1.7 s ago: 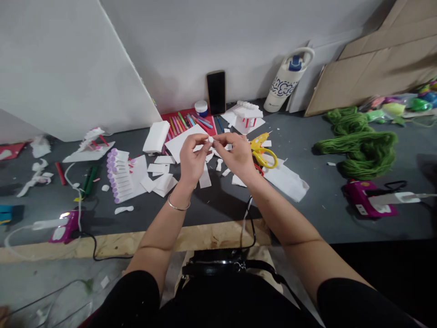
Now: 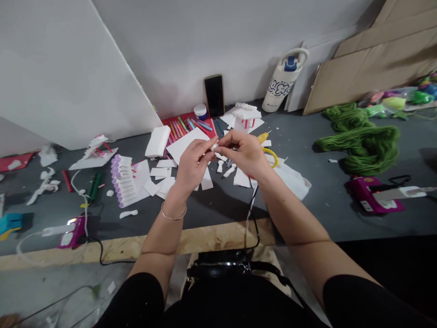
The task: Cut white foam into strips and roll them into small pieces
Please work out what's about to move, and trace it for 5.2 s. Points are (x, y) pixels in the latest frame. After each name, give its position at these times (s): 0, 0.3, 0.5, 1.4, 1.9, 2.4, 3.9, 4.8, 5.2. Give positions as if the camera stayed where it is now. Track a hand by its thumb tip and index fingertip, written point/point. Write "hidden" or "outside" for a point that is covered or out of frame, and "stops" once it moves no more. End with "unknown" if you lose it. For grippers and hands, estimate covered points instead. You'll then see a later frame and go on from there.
left hand: (216, 152)/(221, 141) (218, 157)/(221, 146) (216, 153)/(216, 149) (219, 150)/(213, 145) (216, 148)/(209, 149) (215, 147)/(208, 149) (214, 146)/(207, 149) (208, 142)/(208, 146) (214, 145)/(210, 145)

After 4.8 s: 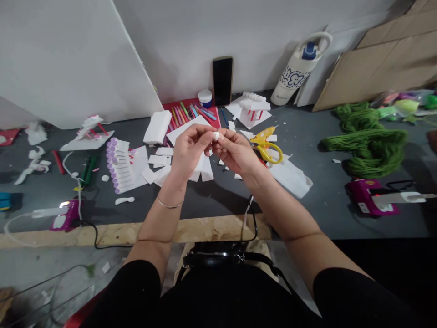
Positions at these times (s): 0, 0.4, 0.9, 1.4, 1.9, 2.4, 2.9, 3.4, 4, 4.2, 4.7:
small rolled white foam piece: (216, 136) (217, 135) (217, 136) (216, 134) (215, 134) (215, 150) (218, 156) (218, 156) (224, 161) (223, 160) (222, 157)
left hand: (216, 129)/(214, 134) (222, 133)/(216, 134) (222, 137)/(216, 137) (218, 133)/(215, 131) (221, 135)/(218, 135) (218, 153)/(216, 152) (224, 158)/(219, 157) (225, 156)/(218, 156) (227, 164)/(225, 162) (227, 164)/(224, 162) (227, 161)/(221, 158)
right hand: (217, 135)/(213, 140) (217, 136)/(213, 141) (217, 137)/(215, 139) (216, 134)/(215, 137) (217, 135)/(217, 137) (217, 152)/(218, 152) (219, 157)/(221, 157) (220, 158)/(222, 157) (222, 161)/(225, 162) (222, 162)/(225, 162) (224, 162)/(223, 159)

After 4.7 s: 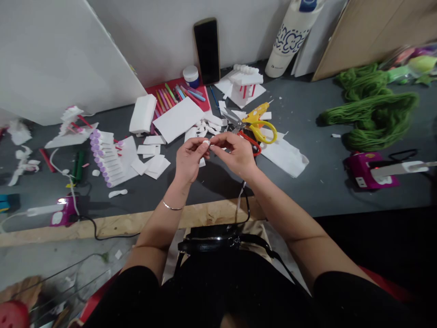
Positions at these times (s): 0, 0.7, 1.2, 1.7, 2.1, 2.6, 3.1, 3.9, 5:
long white foam strip: (190, 134) (190, 134) (190, 134) (190, 134) (190, 134) (190, 134) (190, 134) (189, 151) (204, 165)
left hand: (211, 145)/(207, 144) (207, 150)/(204, 145) (204, 146)/(205, 143) (206, 148)/(208, 149) (209, 149)/(212, 149) (215, 143)/(210, 141) (207, 145)/(207, 142) (193, 145)/(188, 141) (208, 149)/(202, 148)
right hand: (210, 147)/(209, 145) (231, 128)/(228, 126) (233, 129)/(229, 126) (231, 131)/(226, 129) (229, 134)/(223, 132) (210, 144)/(210, 144) (225, 132)/(223, 132) (226, 133)/(223, 134) (203, 153)/(206, 154)

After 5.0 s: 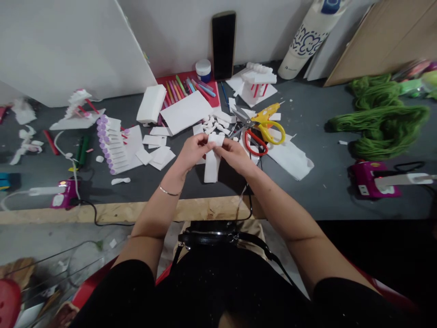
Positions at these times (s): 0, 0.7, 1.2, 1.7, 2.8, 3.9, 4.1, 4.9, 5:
long white foam strip: (213, 157) (203, 136) (201, 152) (203, 169) (201, 171) (202, 167) (203, 167) (204, 163) (204, 163)
left hand: (215, 143)/(209, 141) (193, 139)/(190, 140) (192, 153)/(193, 153) (193, 171)/(197, 172) (196, 173)/(194, 173) (197, 172)/(197, 172) (199, 173)/(197, 171) (200, 170)/(200, 167) (196, 167)/(199, 166)
right hand: (210, 147)/(212, 148) (220, 139)/(226, 141) (223, 151)/(222, 153) (227, 166)/(225, 172) (227, 171)/(229, 173) (227, 166)/(227, 168) (227, 167)/(227, 169) (230, 158)/(227, 160) (230, 158)/(227, 160)

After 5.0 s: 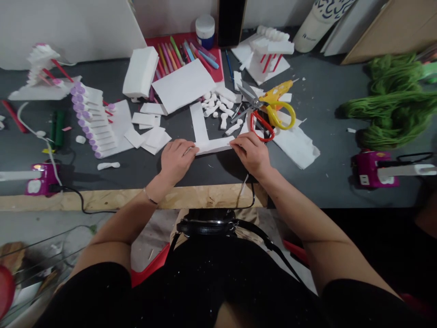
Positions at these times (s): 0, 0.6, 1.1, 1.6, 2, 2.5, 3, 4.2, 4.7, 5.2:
long white foam strip: (214, 145) (209, 146) (208, 146) (225, 139) (229, 146) (217, 140) (223, 159) (210, 164) stops
long white foam strip: hidden hidden hidden (205, 143) (189, 109) (196, 117) (184, 124) stops
left hand: (193, 152)/(197, 151) (195, 156)/(192, 152) (198, 148)/(192, 141) (197, 149)/(196, 143) (178, 119)/(176, 119) (195, 135)/(196, 138) (213, 159)/(219, 155) (191, 169)/(187, 174) stops
right hand: (232, 143)/(228, 146) (226, 148)/(224, 151) (227, 147)/(225, 151) (245, 139)/(243, 139) (250, 137)/(247, 137) (239, 144)/(235, 145) (228, 160)/(222, 160) (230, 164)/(235, 167) stops

